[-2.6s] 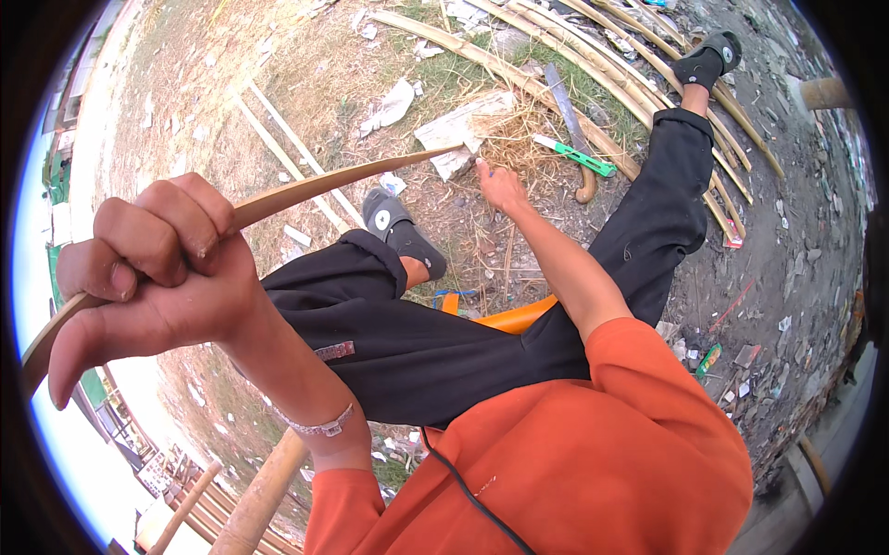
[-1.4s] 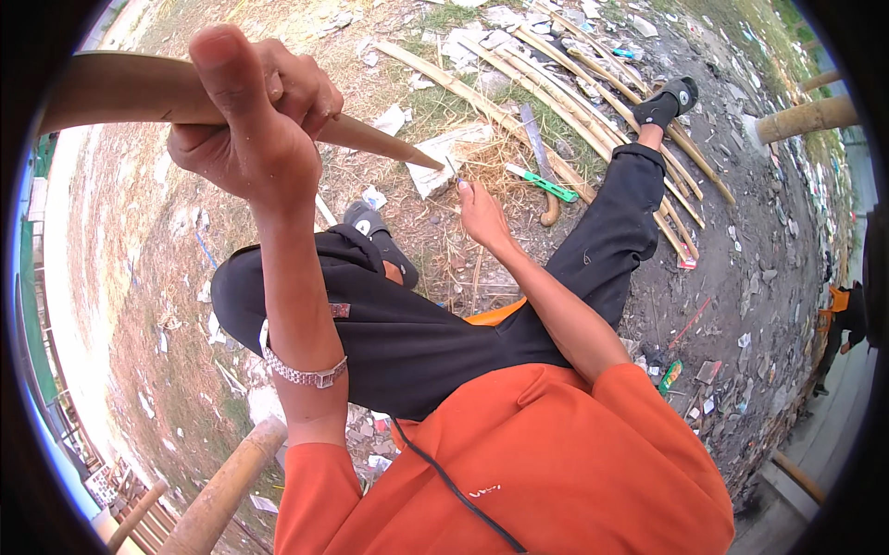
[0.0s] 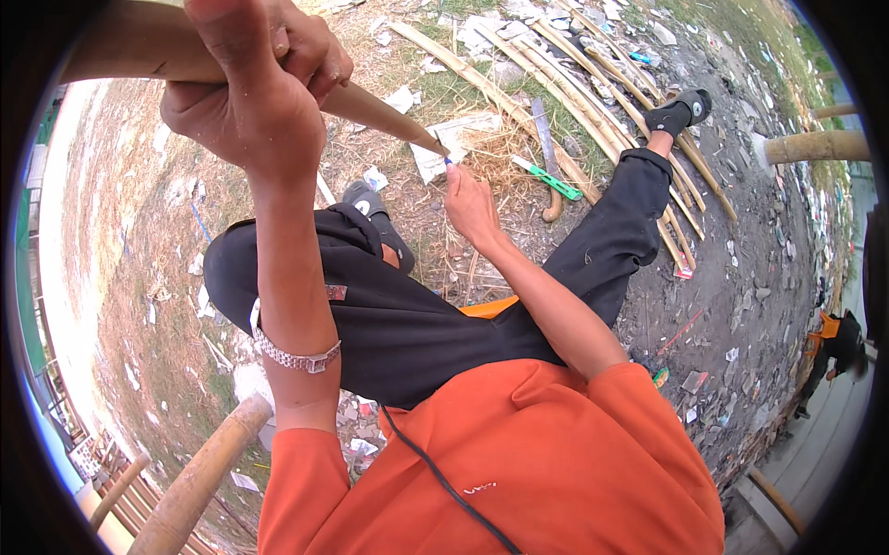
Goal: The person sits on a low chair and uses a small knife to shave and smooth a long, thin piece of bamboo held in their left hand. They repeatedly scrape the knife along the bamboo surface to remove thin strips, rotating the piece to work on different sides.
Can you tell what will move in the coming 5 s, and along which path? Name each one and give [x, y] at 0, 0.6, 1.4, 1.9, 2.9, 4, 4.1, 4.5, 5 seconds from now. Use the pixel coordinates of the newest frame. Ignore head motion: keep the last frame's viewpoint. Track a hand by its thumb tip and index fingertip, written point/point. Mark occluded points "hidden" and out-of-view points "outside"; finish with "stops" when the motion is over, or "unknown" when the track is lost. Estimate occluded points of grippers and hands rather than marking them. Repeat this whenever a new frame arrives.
long tapered bamboo strip: [347, 101] [347, 103] [356, 101] [344, 95] [322, 93] [334, 93] [336, 94] [346, 92] [348, 95]
left hand: [191, 18]/[276, 52] [180, 34]/[260, 52] [166, 55]/[253, 65] [151, 33]/[219, 90] [169, 22]/[229, 89] [179, 25]/[241, 60] [181, 26]/[246, 61] [177, 20]/[243, 67] [134, 69]/[232, 87]

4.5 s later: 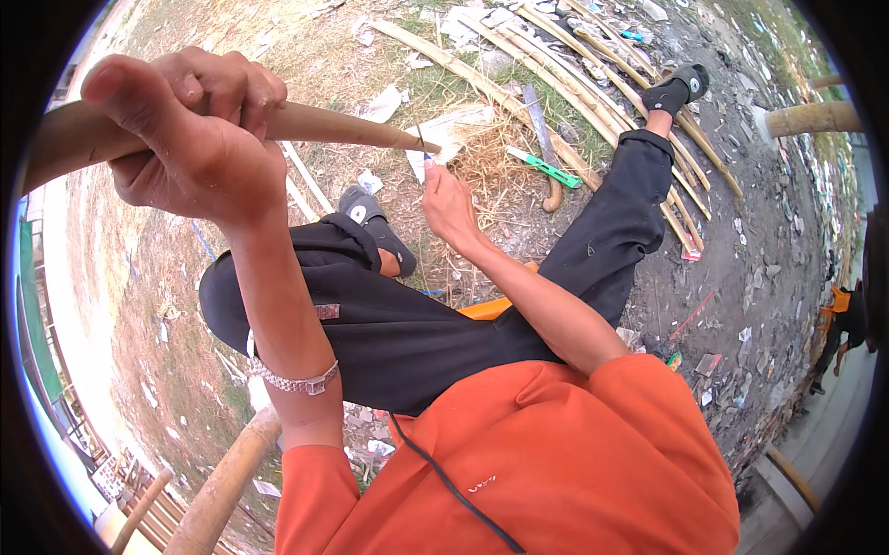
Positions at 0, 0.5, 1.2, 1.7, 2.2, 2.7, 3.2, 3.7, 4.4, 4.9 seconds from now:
long tapered bamboo strip: [294, 122] [302, 121] [275, 129] [317, 136] [327, 130] [327, 121] [298, 111] [295, 120] [297, 111] [302, 106]
small blue-handled knife: [425, 154] [434, 158] [414, 153] [441, 155] [444, 159] [438, 185] [435, 155] [429, 157] [445, 154] [453, 160]
left hand: [99, 100]/[190, 112] [78, 151]/[186, 130] [88, 121]/[171, 120] [85, 165]/[193, 129] [81, 163]/[196, 121] [81, 161]/[196, 121] [85, 115]/[186, 135] [87, 111]/[180, 126] [86, 135]/[184, 114] [79, 145]/[178, 121]
right hand: [434, 165]/[435, 183] [438, 167]/[441, 188] [430, 160]/[438, 183] [449, 158]/[447, 192] [448, 165]/[449, 204] [446, 180]/[449, 212] [434, 159]/[435, 201] [434, 160]/[434, 196] [448, 159]/[453, 189] [453, 163]/[457, 189]

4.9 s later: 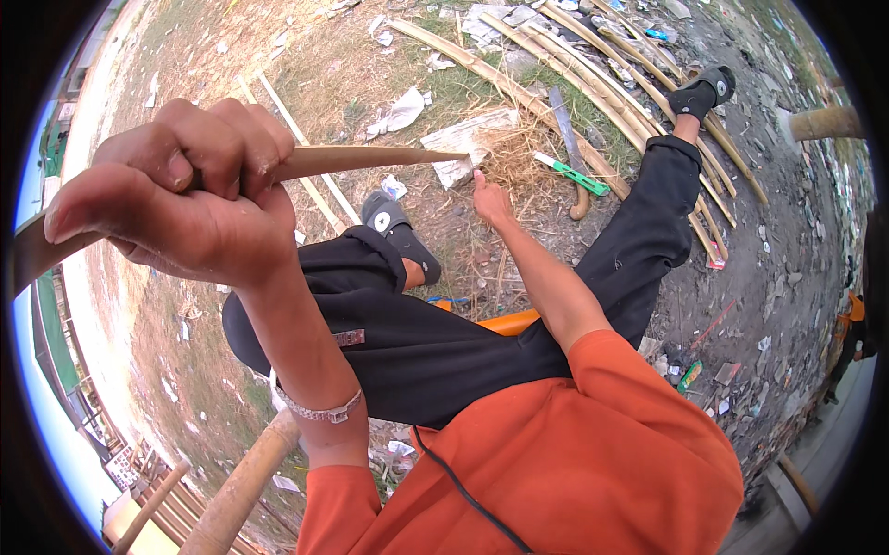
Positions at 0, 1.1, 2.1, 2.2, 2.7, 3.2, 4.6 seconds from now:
long tapered bamboo strip: [304, 161] [308, 169] [331, 191] [323, 183] [286, 158] [281, 173] [256, 248]
small blue-handled knife: [474, 165] [473, 168] [455, 167] [456, 164] [454, 169] [434, 156] [434, 162]
left hand: [67, 250]/[172, 187] [70, 319]/[165, 218] [98, 348]/[186, 219] [92, 336]/[181, 208] [80, 172]/[172, 157] [70, 183]/[166, 167] [89, 229]/[204, 167]
right hand: [474, 169]/[479, 194] [477, 169]/[487, 192] [457, 171]/[462, 208] [459, 169]/[464, 205] [459, 176]/[458, 212] [446, 162]/[457, 208] [442, 169]/[460, 216]

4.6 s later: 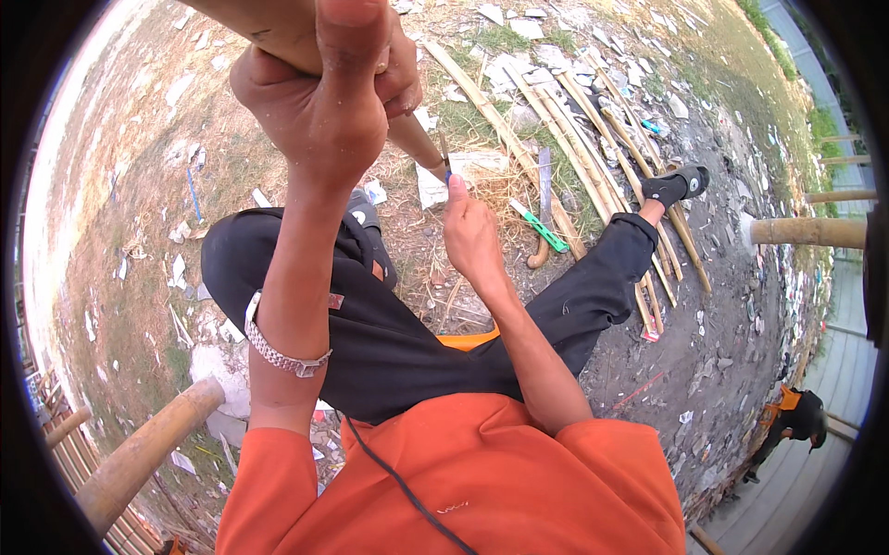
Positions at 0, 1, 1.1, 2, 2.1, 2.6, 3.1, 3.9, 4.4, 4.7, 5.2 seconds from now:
long tapered bamboo strip: [403, 130] [449, 139] [461, 141] [430, 127] [424, 127] [403, 126] [379, 128] [413, 96] [413, 108] [407, 110] [427, 95]
small blue-handled knife: [447, 169] [449, 177] [452, 180] [452, 191] [453, 189] [454, 191] [448, 188] [455, 184] [454, 189] [453, 188] [453, 198]
left hand: outside/[367, 54] [308, 47]/[363, 94] [314, 47]/[368, 93] [235, 60]/[307, 87] [221, 72]/[300, 96] [175, 86]/[281, 99] [145, 122]/[265, 108] [235, 61]/[317, 78] [288, 25]/[329, 75] [257, 30]/[324, 72] [244, 36]/[328, 67]
right hand: [455, 177]/[450, 225] [459, 189]/[449, 227] [460, 190]/[447, 226] [458, 194]/[452, 227] [459, 193]/[453, 226] [456, 192]/[451, 220] [449, 194]/[443, 217] [460, 186]/[459, 217] [457, 193]/[458, 228] [456, 188]/[456, 220] [459, 199]/[463, 223]

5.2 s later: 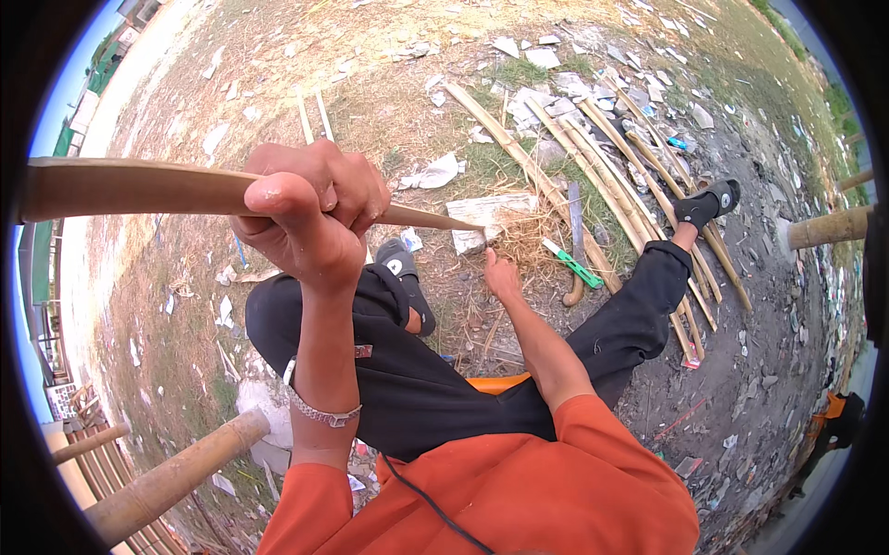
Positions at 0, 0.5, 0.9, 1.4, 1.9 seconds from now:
long tapered bamboo strip: [396, 215] [372, 208] [375, 218] [390, 224] [391, 223]
small blue-handled knife: [486, 244] [502, 236] [482, 221] [483, 225] [490, 241]
left hand: [228, 206]/[315, 190] [253, 200]/[320, 191] [226, 187]/[305, 182] [238, 174]/[313, 185] [248, 186]/[315, 178]
right hand: [492, 246]/[498, 267] [496, 240]/[507, 245] [485, 229]/[490, 238] [483, 232]/[489, 238] [490, 248]/[496, 255]

